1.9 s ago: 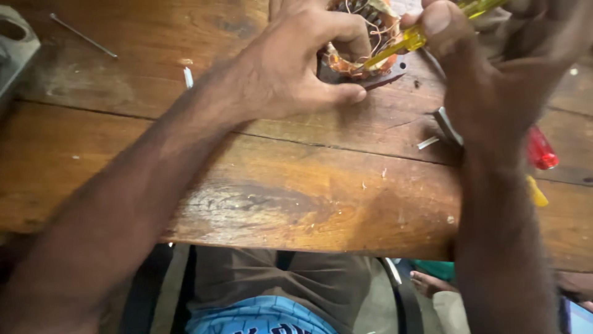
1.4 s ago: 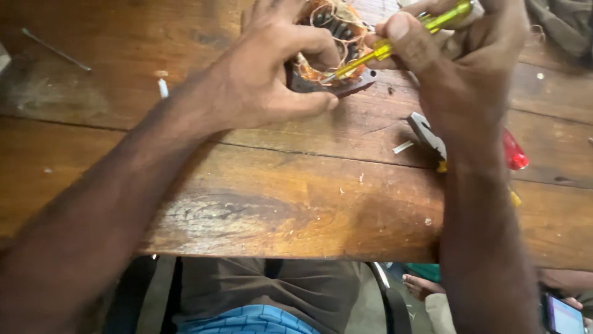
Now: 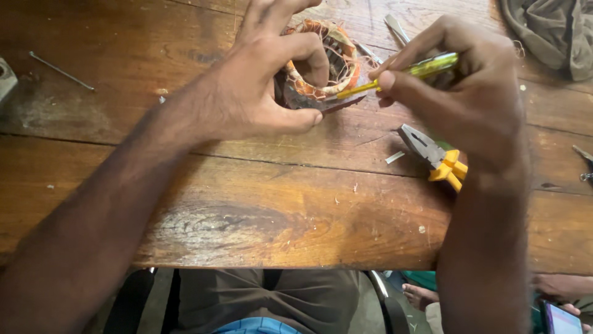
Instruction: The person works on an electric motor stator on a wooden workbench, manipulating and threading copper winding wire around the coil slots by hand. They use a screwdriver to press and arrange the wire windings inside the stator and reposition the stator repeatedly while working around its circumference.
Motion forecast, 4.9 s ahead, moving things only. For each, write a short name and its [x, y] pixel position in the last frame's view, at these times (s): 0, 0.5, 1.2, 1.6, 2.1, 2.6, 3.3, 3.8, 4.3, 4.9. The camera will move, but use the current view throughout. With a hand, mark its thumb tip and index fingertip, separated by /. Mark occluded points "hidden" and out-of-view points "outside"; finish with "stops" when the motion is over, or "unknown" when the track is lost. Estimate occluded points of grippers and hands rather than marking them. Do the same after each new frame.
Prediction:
yellow tester screwdriver: [397, 78] [406, 75] [423, 42] [408, 76] [411, 75] [389, 79] [380, 100] [383, 92] [379, 88] [372, 77]
left hand: [308, 119]/[308, 83] [315, 114]/[302, 84] [307, 114]/[312, 108] [304, 120]/[307, 112] [312, 108]/[308, 73] [308, 121]/[311, 74] [309, 134]/[320, 69] [310, 130]/[321, 49] [305, 130]/[324, 50] [296, 129]/[324, 70]
right hand: [382, 73]/[397, 63] [395, 66]/[408, 55] [428, 26]/[438, 28] [402, 60]/[413, 56] [399, 67]/[413, 55] [376, 70]/[393, 63] [362, 94]/[368, 81] [367, 91]/[370, 79] [374, 96]/[370, 79] [379, 34]/[390, 72]

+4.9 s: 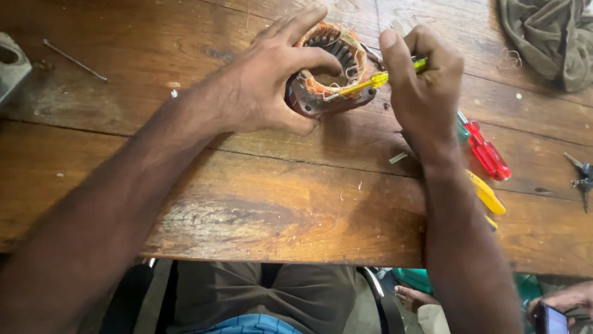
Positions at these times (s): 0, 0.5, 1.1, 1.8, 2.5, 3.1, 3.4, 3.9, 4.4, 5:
motor stator with copper windings: [331, 67] [327, 65] [328, 66] [329, 67] [331, 67] [329, 68] [328, 72] [310, 75] [316, 75] [320, 76]
yellow tester screwdriver: [380, 80] [360, 104] [390, 90] [387, 91] [380, 77] [369, 71] [367, 75] [363, 82] stops
left hand: [304, 127]/[334, 71] [308, 132]/[333, 68] [312, 130]/[329, 66] [315, 129]/[329, 65] [306, 128]/[331, 71] [307, 125]/[334, 71] [308, 129]/[330, 71] [286, 109]/[293, 87] [295, 119]/[295, 92] [299, 115]/[295, 92]
right hand: [389, 38]/[397, 75] [370, 74]/[385, 89] [401, 61]/[415, 73] [399, 58]/[408, 71] [386, 34]/[391, 37] [385, 23]/[386, 4] [382, 34]/[385, 13] [380, 42]/[385, 32] [380, 41]/[381, 35] [383, 40]/[382, 37]

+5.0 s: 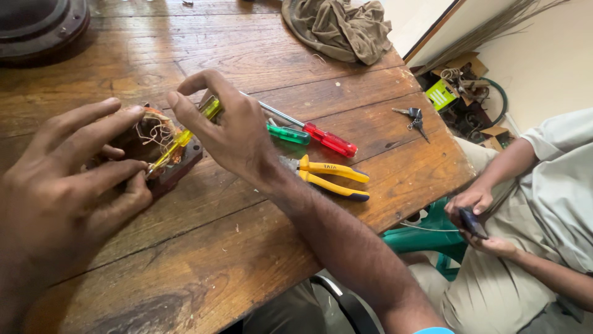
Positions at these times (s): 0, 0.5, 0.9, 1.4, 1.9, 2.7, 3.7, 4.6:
yellow tester screwdriver: [185, 136] [204, 122] [214, 117] [214, 117] [227, 111] [230, 108] [190, 126] [186, 125]
left hand: [145, 191]/[130, 174] [140, 189]/[122, 170] [142, 184]/[122, 172] [151, 205]/[137, 178] [145, 190]/[131, 173] [145, 182]/[138, 164] [148, 148]/[146, 147] [146, 145]/[147, 147]
right hand: [178, 102]/[184, 96] [196, 83]/[200, 82] [209, 74]/[211, 76] [210, 74]/[211, 76] [220, 68]/[224, 82] [231, 64]/[235, 87] [173, 105]/[197, 95] [176, 97]/[195, 98]

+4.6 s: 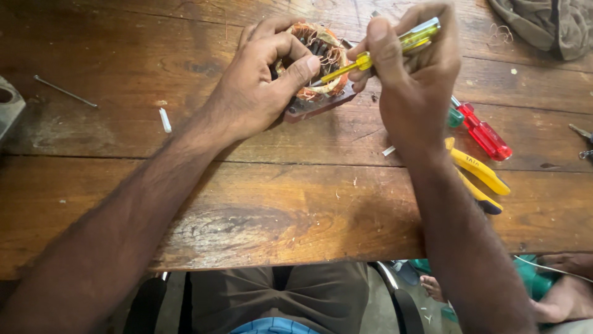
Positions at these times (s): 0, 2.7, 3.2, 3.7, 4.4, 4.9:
motor stator with copper windings: [315, 69] hidden hidden [331, 83] [331, 83] [312, 82]
yellow tester screwdriver: [372, 58] hidden hidden hidden [363, 100] [357, 107]
right hand: [383, 22]/[395, 31] [339, 96]/[345, 91] [339, 91]/[341, 89] [423, 36]/[421, 44] [328, 96]/[317, 91] [401, 50]/[363, 78]

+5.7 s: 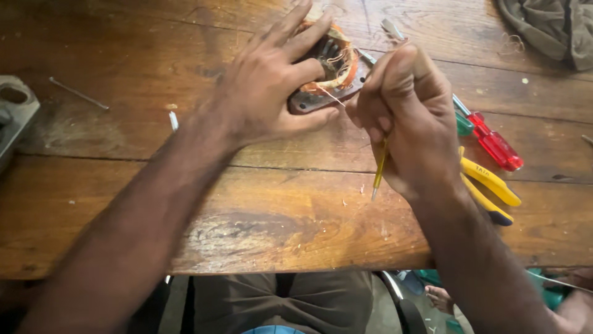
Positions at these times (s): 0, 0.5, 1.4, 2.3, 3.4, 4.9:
motor stator with copper windings: [327, 65] [316, 65] [320, 67] [314, 62] [316, 63] [307, 66]
yellow tester screwdriver: [383, 156] [375, 130] [416, 94] [388, 70] [397, 78] [389, 93]
left hand: [325, 113]/[314, 86] [328, 78]/[316, 57] [318, 83]/[324, 64] [318, 137]/[315, 88] [324, 132]/[316, 86] [341, 104]/[310, 79]
right hand: [407, 57]/[380, 106] [411, 56]/[377, 94] [447, 20]/[421, 45] [373, 57]/[405, 46] [392, 65]/[428, 77] [367, 91]/[393, 80]

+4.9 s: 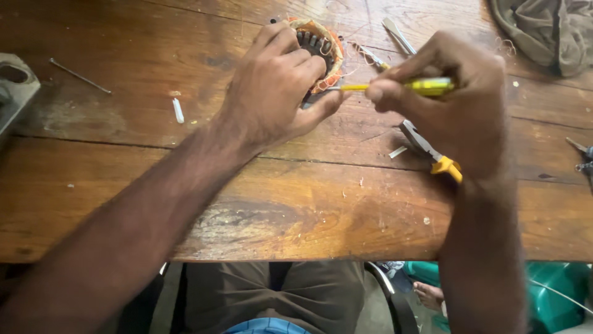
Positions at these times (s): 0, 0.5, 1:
yellow tester screwdriver: [394, 86] [387, 99] [378, 112]
left hand: [345, 97]/[315, 72] [355, 106]/[309, 79] [352, 110]/[307, 81]
right hand: [374, 84]/[398, 74] [365, 102]/[362, 90] [361, 109]/[358, 88]

